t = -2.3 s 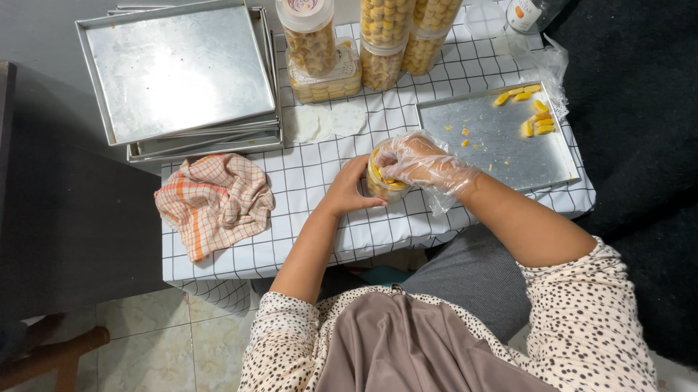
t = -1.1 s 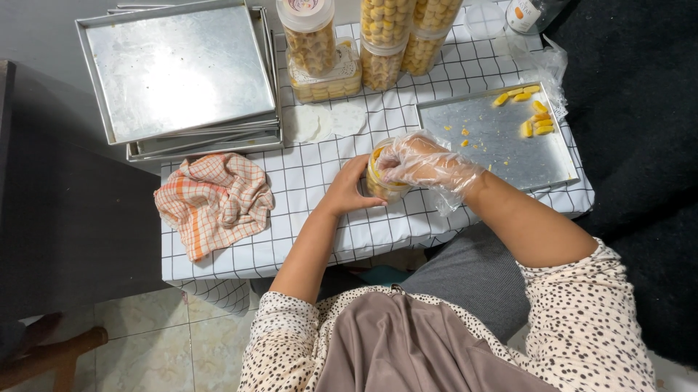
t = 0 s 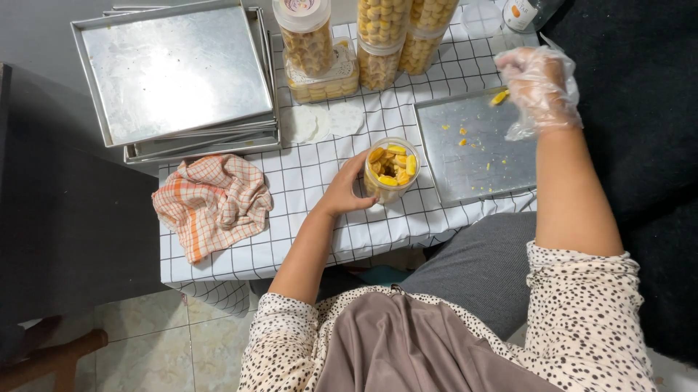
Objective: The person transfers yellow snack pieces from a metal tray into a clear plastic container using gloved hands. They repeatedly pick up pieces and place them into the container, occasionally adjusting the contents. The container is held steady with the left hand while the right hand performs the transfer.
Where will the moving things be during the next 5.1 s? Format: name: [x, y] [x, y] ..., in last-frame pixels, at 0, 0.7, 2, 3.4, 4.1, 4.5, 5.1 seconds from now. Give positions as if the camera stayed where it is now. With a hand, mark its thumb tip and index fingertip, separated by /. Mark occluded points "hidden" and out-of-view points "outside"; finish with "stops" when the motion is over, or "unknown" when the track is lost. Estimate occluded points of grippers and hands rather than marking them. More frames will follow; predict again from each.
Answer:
yellow oblong cookie: [498, 98] [498, 98] [498, 98] [491, 107] [406, 137] hidden hidden
right hand: [508, 66]/[495, 62] [520, 100]/[518, 99] [391, 172]/[385, 171] [496, 101]/[490, 104] [400, 145]/[406, 136] [385, 181]/[385, 170] [390, 175]/[384, 172]

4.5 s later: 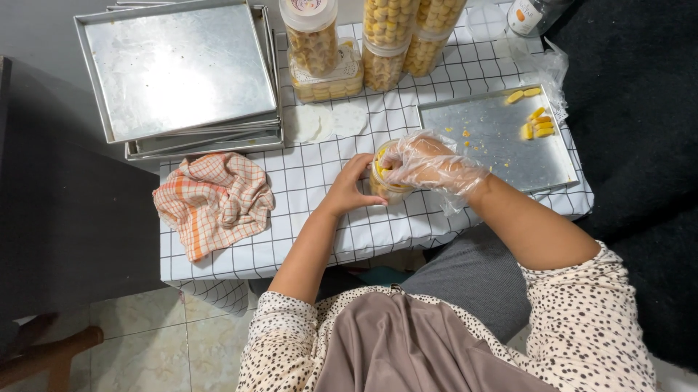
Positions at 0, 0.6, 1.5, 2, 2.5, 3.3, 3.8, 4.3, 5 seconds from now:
yellow oblong cookie: [528, 132] [528, 132] [528, 132] [467, 139] [404, 146] hidden hidden hidden hidden
yellow oblong cookie: [544, 132] [544, 132] [544, 132] [544, 132] [544, 132] [544, 132] [544, 132] [544, 132] [493, 125]
left hand: [389, 204]/[382, 157] [390, 204]/[382, 156] [388, 204]/[382, 154] [387, 205]/[380, 154] [387, 204]/[378, 155] [388, 204]/[379, 154] [388, 201]/[381, 152] [388, 201]/[380, 154] [387, 201]/[371, 146]
right hand: [388, 181]/[388, 170] [393, 176]/[387, 173] [535, 119]/[559, 116] [514, 120]/[520, 118] [398, 157]/[399, 143] [392, 172]/[384, 171] [467, 94]/[456, 86] [546, 115]/[567, 123] [549, 124]/[559, 124]

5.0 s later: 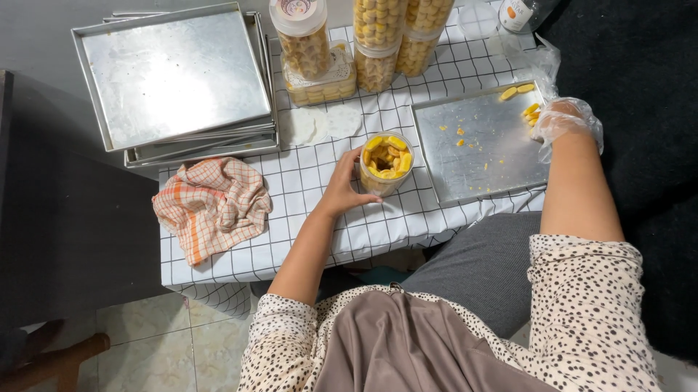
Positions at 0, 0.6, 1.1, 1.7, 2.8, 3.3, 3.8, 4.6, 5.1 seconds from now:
open clear plastic jar: [385, 166] [394, 166] [389, 171] [389, 170] [396, 163] [402, 165] stops
round white paper liner: [342, 121] [342, 121] [342, 121] [342, 121] [342, 121] [342, 121] [342, 121] [342, 120] [330, 99]
yellow oblong cookie: [485, 121] [436, 116] hidden hidden hidden hidden hidden hidden hidden
left hand: [384, 200]/[366, 145] [383, 193]/[372, 153] [382, 191]/[371, 153] [383, 192]/[373, 154] [382, 190]/[372, 149] [377, 186]/[371, 151] [347, 159]/[346, 164] [331, 147]/[342, 130] [330, 125]/[335, 119]
right hand: [543, 118]/[554, 118] [430, 129]/[433, 111] [385, 170]/[383, 160] [393, 148]/[384, 152] [559, 87]/[553, 85] [543, 112]/[540, 95] [538, 124]/[537, 109] [533, 127]/[538, 115] [531, 128]/[534, 113]

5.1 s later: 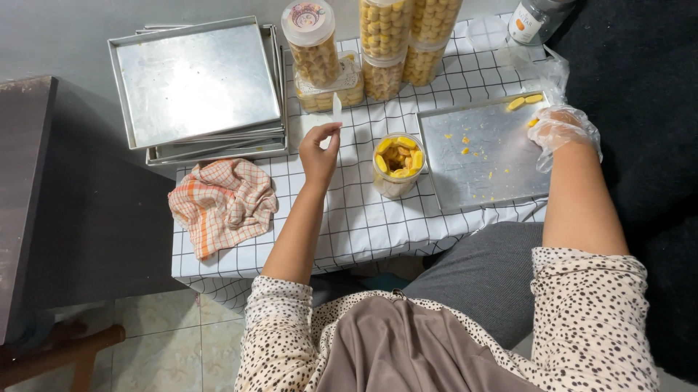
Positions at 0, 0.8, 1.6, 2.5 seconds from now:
round white paper liner: [336, 107] [404, 155] [411, 157] [410, 163]
left hand: [336, 132]/[341, 125] [383, 171]/[394, 169] [405, 174]/[416, 157] [401, 169]/[414, 159]

